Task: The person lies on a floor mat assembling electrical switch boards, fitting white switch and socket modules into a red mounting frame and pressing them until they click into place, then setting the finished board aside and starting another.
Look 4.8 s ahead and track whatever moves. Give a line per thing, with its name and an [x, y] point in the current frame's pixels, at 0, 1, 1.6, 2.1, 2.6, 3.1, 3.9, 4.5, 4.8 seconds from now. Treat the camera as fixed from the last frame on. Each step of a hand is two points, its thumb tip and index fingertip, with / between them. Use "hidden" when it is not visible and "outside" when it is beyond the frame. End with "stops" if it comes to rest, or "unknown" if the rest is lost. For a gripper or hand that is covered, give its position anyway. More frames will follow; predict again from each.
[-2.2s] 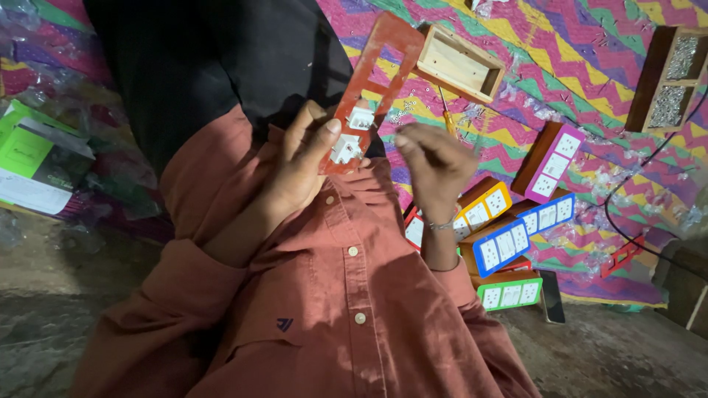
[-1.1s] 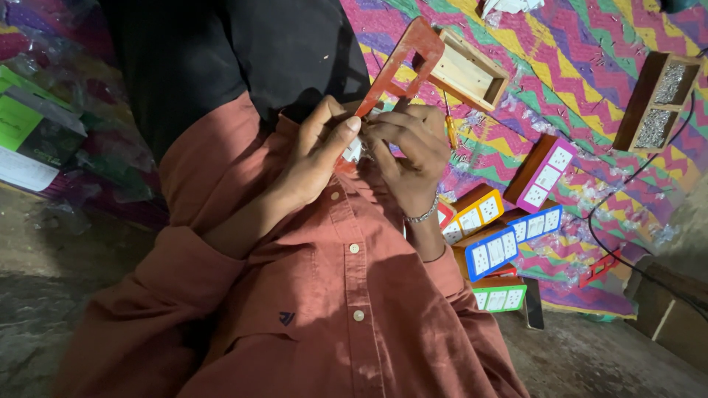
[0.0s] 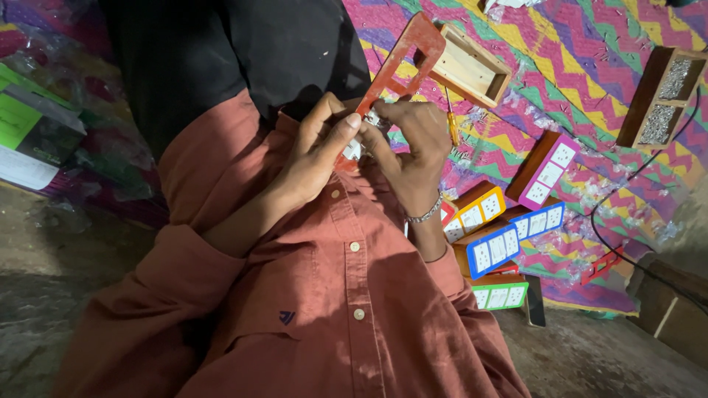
red mounting frame: [387, 88] [385, 94] [389, 101] [389, 100] [377, 95] [376, 95] [355, 92] [340, 101] [339, 100]
white switch module: hidden hidden hidden hidden hidden hidden hidden outside [437, 54]
left hand: [353, 118]/[351, 128] [351, 121]/[353, 131] [354, 124]/[349, 137] [355, 124]/[352, 136] [338, 111]/[342, 127] [335, 114]/[336, 128] [346, 141]/[340, 109] [332, 140]/[319, 60] [337, 141]/[324, 57]
right hand: [360, 127]/[377, 109] [369, 123]/[382, 103] [388, 115]/[394, 100] [384, 114]/[391, 102] [360, 120]/[373, 111] [356, 121]/[373, 117] outside outside [431, 71]/[454, 61]

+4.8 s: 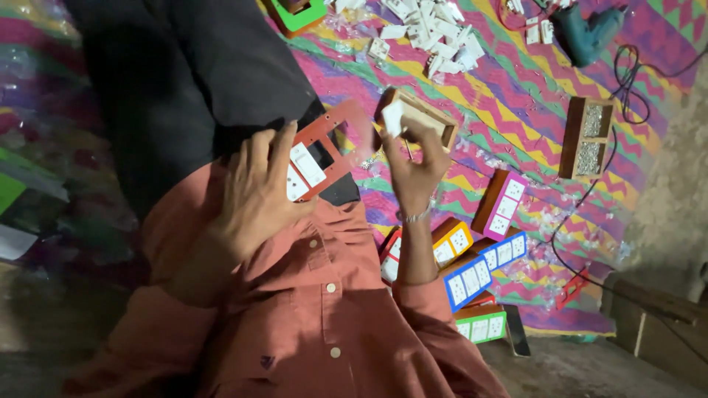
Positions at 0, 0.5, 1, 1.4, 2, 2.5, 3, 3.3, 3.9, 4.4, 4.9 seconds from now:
red mounting frame: [311, 158] [332, 176] [333, 203] [333, 190] [337, 171] [328, 186] [329, 199] [333, 197] [334, 200] stops
white switch module: [392, 116] [361, 165] [344, 212] [342, 189] [340, 171] [331, 184] [342, 201] stops
left hand: [311, 194]/[295, 124] [317, 215]/[323, 146] [302, 215]/[342, 169] [322, 226]/[333, 147] [326, 212]/[307, 141] [329, 217]/[318, 154] [331, 222]/[340, 178] [333, 219]/[338, 180] [335, 217]/[339, 182] [336, 216]/[344, 184] [333, 228]/[348, 186]
right hand: [388, 130]/[406, 121] [359, 180]/[375, 162] [358, 215]/[345, 190] [328, 209]/[349, 177] [392, 163]/[395, 160] [428, 176]/[439, 167] [431, 169]/[433, 166] [436, 191]/[442, 187] [353, 199]/[353, 188] [350, 195]/[358, 184] [365, 186]/[376, 162]

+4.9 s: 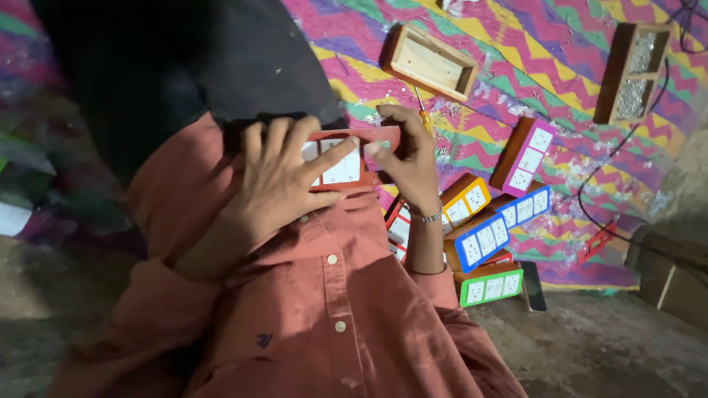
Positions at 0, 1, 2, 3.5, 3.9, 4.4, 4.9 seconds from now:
red mounting frame: [337, 160] [299, 98] [316, 91] [325, 97] [314, 88] [313, 96] [295, 102]
white switch module: [350, 161] [303, 101] [316, 96] [327, 103] [315, 92] [315, 95] [298, 96]
left hand: [338, 188]/[351, 140] [280, 131]/[319, 106] [289, 110]/[334, 110] [297, 113]/[331, 108] [277, 99]/[327, 103] [278, 100]/[327, 108] [264, 99]/[311, 104]
right hand: [371, 140]/[383, 111] [386, 132]/[384, 127] [373, 103]/[374, 103] [346, 104]/[356, 114] [390, 146]/[351, 90] [394, 143]/[358, 97] [363, 134]/[341, 86]

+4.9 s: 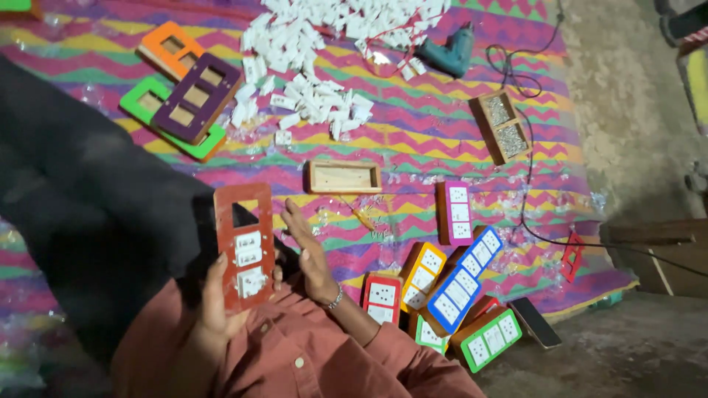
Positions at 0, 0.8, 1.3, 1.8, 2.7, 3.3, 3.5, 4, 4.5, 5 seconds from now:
red mounting frame: [247, 247] [247, 248] [234, 246] [276, 259] [276, 255] [277, 256] [279, 251] [268, 245] [268, 245] [278, 239]
white switch module: [248, 241] [250, 246] [238, 246] [280, 258] [284, 251] [285, 251] [286, 246] [273, 244] [270, 242] [280, 241]
left hand: [221, 254]/[261, 243] [232, 276]/[207, 288] [261, 286]/[239, 265] [296, 286]/[271, 247] [287, 273]/[268, 242] [293, 277]/[274, 239] [304, 288]/[296, 254] [284, 278]/[279, 258] [281, 274]/[278, 251] [249, 262]/[275, 239]
right hand: [300, 250]/[276, 222] [297, 267]/[265, 231] [312, 267]/[283, 261] [373, 220]/[378, 215] [323, 262]/[324, 256] [300, 271]/[295, 264] [314, 281]/[310, 265] [312, 238]/[319, 230] [319, 233]/[322, 227] [330, 239]/[331, 230]

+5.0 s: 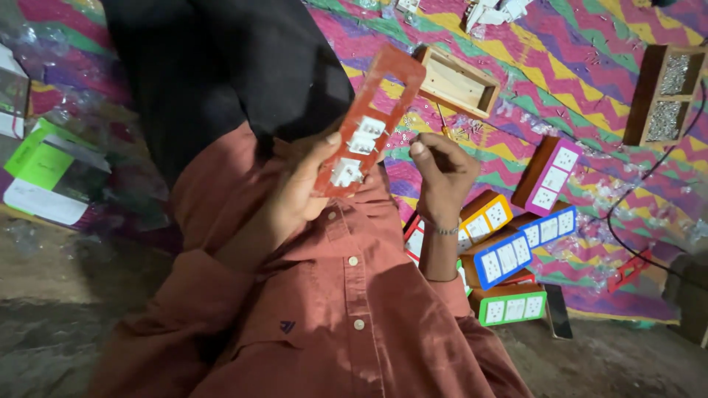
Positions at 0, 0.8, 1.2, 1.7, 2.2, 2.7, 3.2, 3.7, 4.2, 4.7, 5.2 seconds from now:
red mounting frame: [370, 124] [379, 131] [381, 132] [385, 132] [385, 131] [387, 133] [388, 133] [390, 131] [390, 135] [386, 139] [381, 139]
white switch module: [372, 127] [371, 150] [377, 151] hidden hidden hidden hidden [391, 139] [390, 140] [388, 140] [361, 141]
left hand: [332, 136]/[365, 122] [358, 142]/[367, 130] [365, 147]/[372, 142] [369, 148]/[372, 145] [368, 150]/[374, 131] [370, 151]/[375, 132] [370, 152]/[377, 133] [369, 150]/[375, 131] [374, 157]/[379, 139] [368, 153]/[375, 135] [361, 154]/[369, 135]
right hand: [416, 147]/[422, 137] [378, 141]/[382, 127] [385, 146]/[388, 134] [391, 147]/[391, 136] [382, 137]/[393, 137] [386, 147]/[389, 138] [382, 148]/[392, 140] [386, 147]/[419, 100] [408, 140]/[431, 92] [390, 137]/[414, 95] [380, 138]/[399, 103]

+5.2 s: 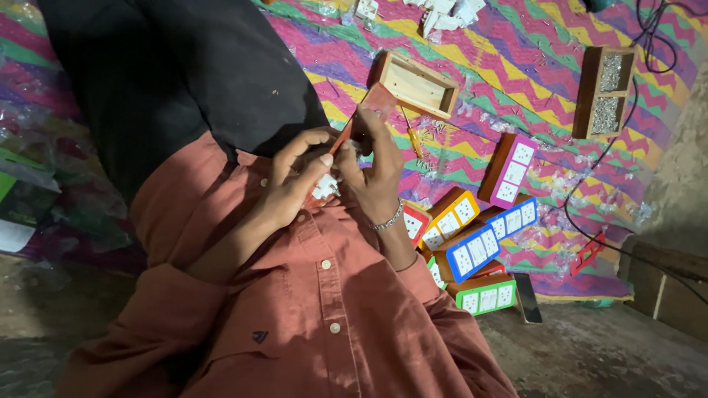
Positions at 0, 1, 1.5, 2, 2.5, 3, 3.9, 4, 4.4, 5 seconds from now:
red mounting frame: [346, 144] [257, 154] [291, 164] [286, 160] [294, 157] [310, 165] [306, 173] stops
white switch module: [327, 147] [265, 152] [304, 162] [298, 157] [305, 157] [318, 167] [314, 173] stops
white socket module: hidden outside [376, 0] [417, 80] [400, 143] [345, 160] [341, 170] stops
left hand: [328, 159]/[335, 140] [282, 184]/[255, 110] [313, 203]/[300, 127] [310, 197]/[295, 125] [309, 197]/[301, 124] [319, 198]/[324, 137] [293, 144]/[296, 114] [284, 137]/[285, 100] [251, 155]/[279, 116] [259, 167]/[264, 124]
right hand: [346, 143]/[361, 108] [351, 2]/outside outside [432, 88]/[409, 62] [397, 143]/[408, 123] [346, 150]/[377, 115] [382, 150]/[363, 140] [373, 154]/[360, 144] [350, 168]/[356, 152] [345, 174]/[352, 158]

